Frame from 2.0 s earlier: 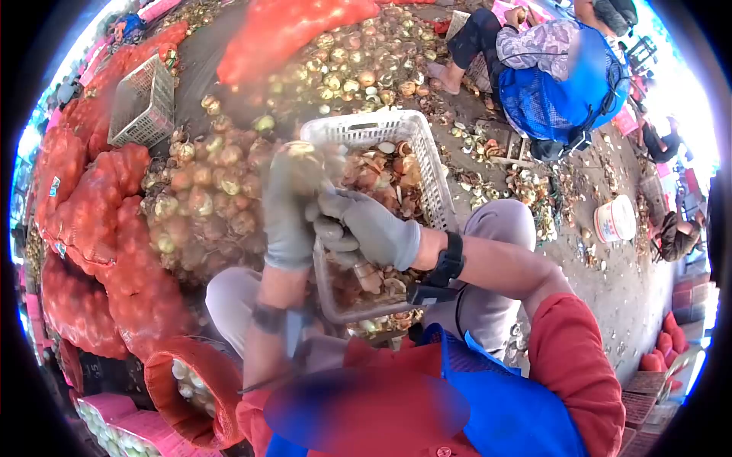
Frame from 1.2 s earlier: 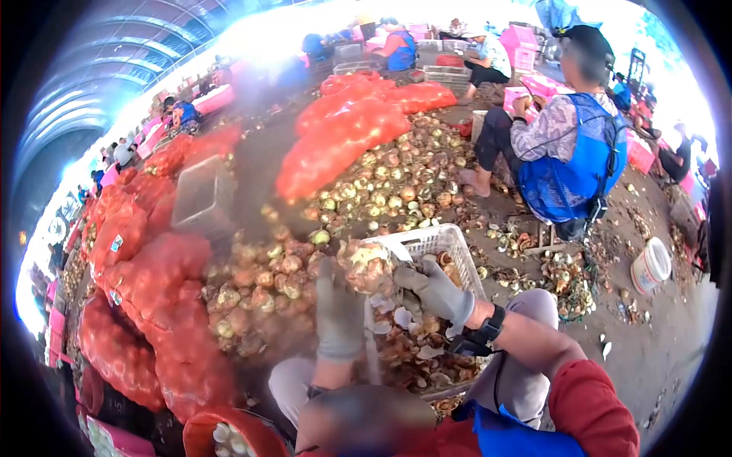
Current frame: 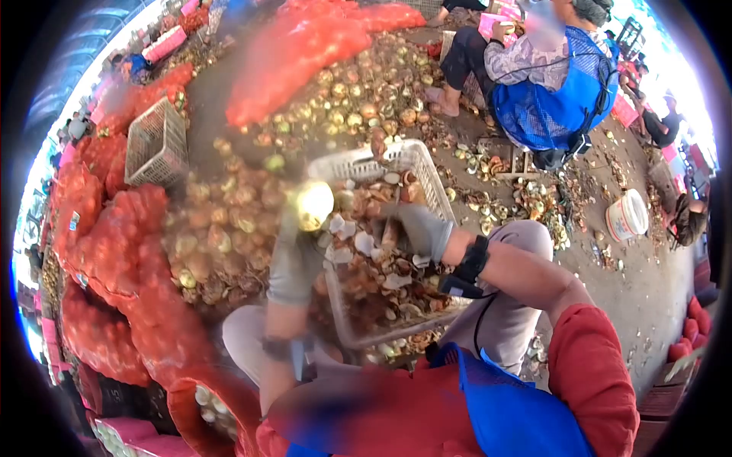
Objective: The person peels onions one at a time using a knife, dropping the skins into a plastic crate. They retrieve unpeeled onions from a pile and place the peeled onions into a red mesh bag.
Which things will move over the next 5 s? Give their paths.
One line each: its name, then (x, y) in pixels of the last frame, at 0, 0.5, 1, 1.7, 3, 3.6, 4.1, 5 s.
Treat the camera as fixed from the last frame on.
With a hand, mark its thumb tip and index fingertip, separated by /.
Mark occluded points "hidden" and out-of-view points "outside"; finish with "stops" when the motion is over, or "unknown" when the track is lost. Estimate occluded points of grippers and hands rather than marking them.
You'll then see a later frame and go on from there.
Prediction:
curved peeling knife: (386, 165) (351, 223) (362, 230) (370, 218) (356, 217) (378, 189) (388, 202) (376, 219)
yellow-brown onion: (311, 203) (329, 220) (337, 232) (310, 211) (335, 234) (339, 213) (316, 225) (342, 247)
left hand: (288, 206)/(314, 188) (332, 234)/(334, 195) (353, 247)/(334, 207) (321, 223)/(299, 188) (351, 250)/(331, 205) (344, 222)/(325, 183) (307, 213)/(319, 204) (347, 258)/(337, 219)
right hand: (384, 194)/(372, 206) (377, 225)/(364, 207) (381, 219)/(365, 199) (382, 233)/(374, 236) (372, 236)/(346, 207) (379, 209)/(363, 190) (372, 218)/(355, 189) (374, 238)/(358, 211)

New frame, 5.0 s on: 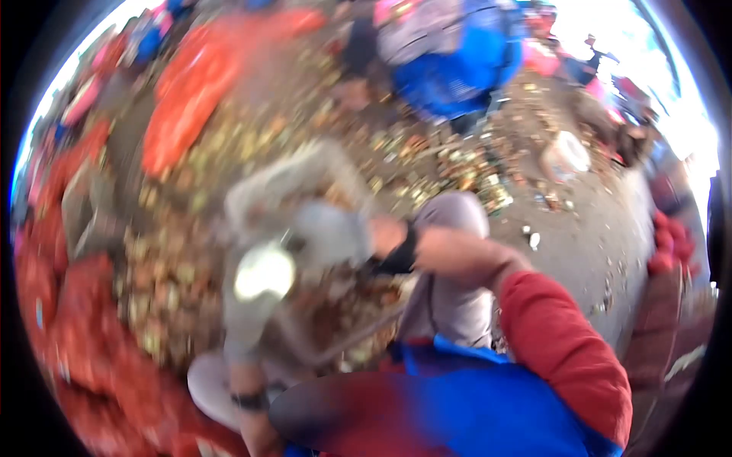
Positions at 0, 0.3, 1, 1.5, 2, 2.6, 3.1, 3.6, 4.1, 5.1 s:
curved peeling knife: (286, 238) (273, 197) (253, 245) (260, 244) (271, 205) (281, 180) (266, 220) (227, 216) (227, 238) hidden
yellow-brown onion: (265, 273) (246, 240) (247, 250) (253, 263) (247, 238) (231, 247) (249, 246) (228, 246) (229, 254) (234, 260)
left hand: (273, 283)/(254, 246) (252, 252)/(236, 215) (260, 249)/(254, 221) (273, 271)/(239, 226) (262, 261)/(223, 222) (264, 255)/(234, 222) (260, 253)/(241, 218) (240, 251)/(232, 226) (233, 259)/(230, 227) (272, 260)/(194, 222)
right hand: (290, 257)/(266, 235) (281, 217)/(265, 208) (275, 247)/(256, 223) (281, 254)/(237, 228) (284, 223)/(260, 205) (286, 188)/(272, 168) (279, 239)/(251, 203) (252, 239)/(233, 204) (259, 256)/(228, 222) (272, 207)/(250, 179)

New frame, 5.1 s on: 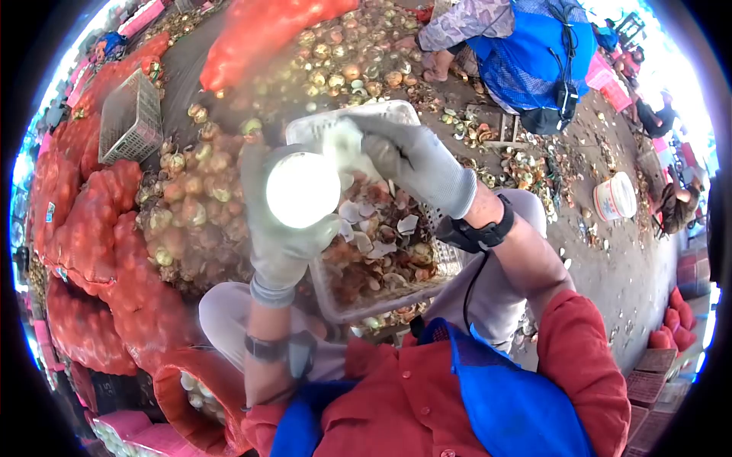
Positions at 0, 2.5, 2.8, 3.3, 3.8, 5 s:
curved peeling knife: hidden (341, 158) (339, 164) (313, 193) (335, 156) (323, 205)
reddish-orange onion: hidden (283, 167) (293, 171) (279, 174) (262, 176) (310, 172)
left hand: (348, 202)/(267, 136) (324, 160)/(276, 127) (333, 177)/(298, 140) (309, 178)/(285, 147) (291, 172)/(265, 151) (335, 199)/(314, 158)
right hand: (367, 144)/(349, 106) (358, 174)/(336, 164) (342, 178)/(325, 172) (312, 205)/(312, 225) (346, 147)/(334, 164) (363, 191)/(347, 164)

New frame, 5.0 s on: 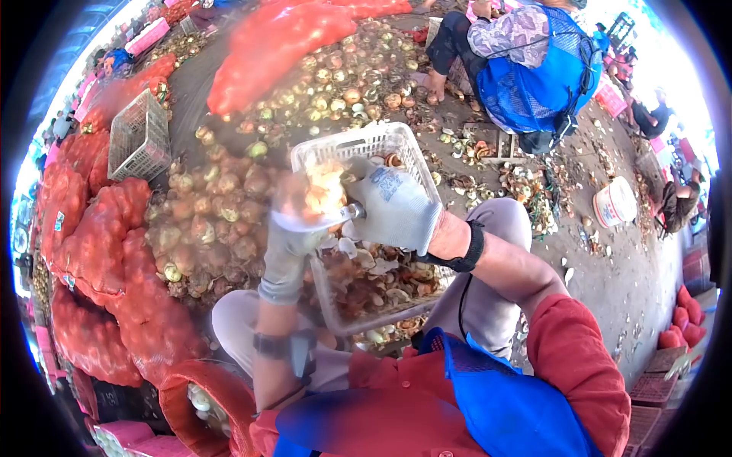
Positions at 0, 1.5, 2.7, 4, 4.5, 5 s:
curved peeling knife: (326, 221) (381, 133) (317, 207) (360, 149) (336, 172) (317, 159)
reddish-orange onion: (315, 192) (369, 211) (295, 195) (302, 200) (286, 181) (219, 185)
left hand: (337, 216)/(317, 179) (354, 231)/(309, 157) (303, 209)/(284, 186) (307, 215)/(299, 195) (319, 195)/(289, 154) (189, 220)/(203, 171)
right hand: (362, 208)/(347, 184) (370, 167)/(351, 165) (340, 206)/(333, 187) (347, 167)/(336, 176) (334, 190)/(325, 148) (330, 183)/(326, 174)

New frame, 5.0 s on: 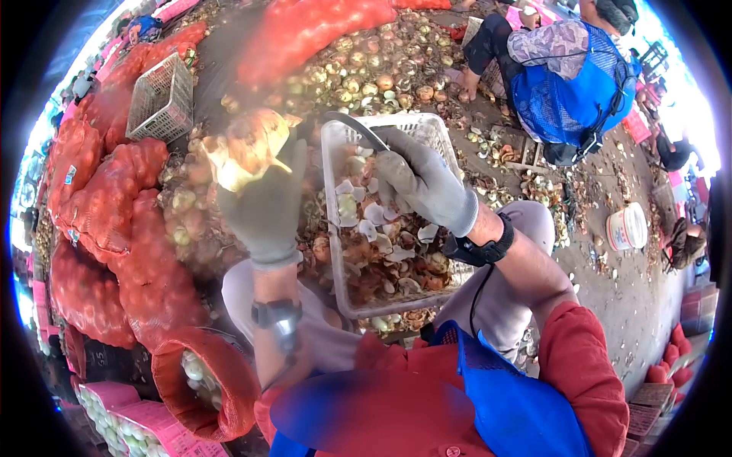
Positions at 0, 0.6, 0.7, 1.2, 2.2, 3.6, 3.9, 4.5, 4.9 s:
curved peeling knife: (364, 131) (357, 173) (356, 170) (360, 184) (388, 137) (393, 135) (370, 150) (342, 149) (354, 134)
reddish-orange onion: (254, 145) (303, 167) (311, 167) (313, 176) (319, 174) (326, 159) (334, 170) (325, 172) (335, 166)
left hand: (217, 176)/(239, 129) (312, 163)/(288, 136) (310, 160)/(297, 130) (333, 176)/(297, 132) (336, 175)/(320, 147) (291, 160)/(339, 159) (313, 172)/(323, 161) (328, 190)/(321, 155) (324, 181)/(327, 160)
right hand: (377, 157)/(369, 149) (368, 189)/(357, 191) (368, 187)/(350, 181) (364, 198)/(341, 187) (376, 155)/(367, 147) (404, 156)/(383, 135) (383, 175)/(377, 123) (377, 180)/(359, 121) (384, 155)/(363, 125)

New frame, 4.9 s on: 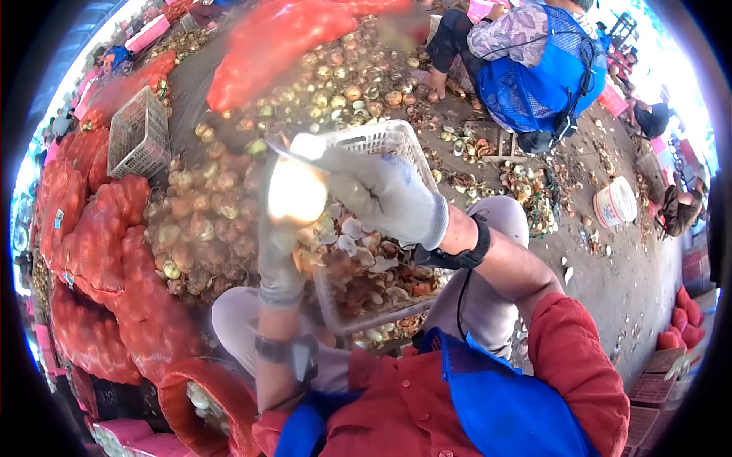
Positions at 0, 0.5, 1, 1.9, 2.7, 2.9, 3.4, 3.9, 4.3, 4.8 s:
curved peeling knife: (303, 163) (341, 181) (313, 184) (385, 96) (345, 154) (345, 181) (348, 200) (367, 163) (385, 119) (339, 158)
reddish-orange onion: (297, 192) (297, 198) (309, 212) (287, 201) (309, 197) (313, 206) (316, 224) (311, 197) (264, 191) (263, 193)
left hand: (287, 209)/(290, 187) (303, 225)/(281, 186) (331, 223)/(298, 171) (297, 200)/(271, 169) (327, 213)/(279, 164) (340, 218)/(295, 175) (334, 242)/(315, 196) (320, 200)/(301, 172) (302, 182)/(271, 168) (302, 189)/(282, 169)
right hand: (333, 180)/(312, 151) (329, 192)/(316, 161) (361, 217)/(324, 171) (378, 124)/(356, 123) (344, 195)/(320, 157) (351, 210)/(318, 166) (352, 210)/(325, 187) (359, 183)/(342, 156) (394, 164)/(352, 138) (327, 198)/(324, 154)

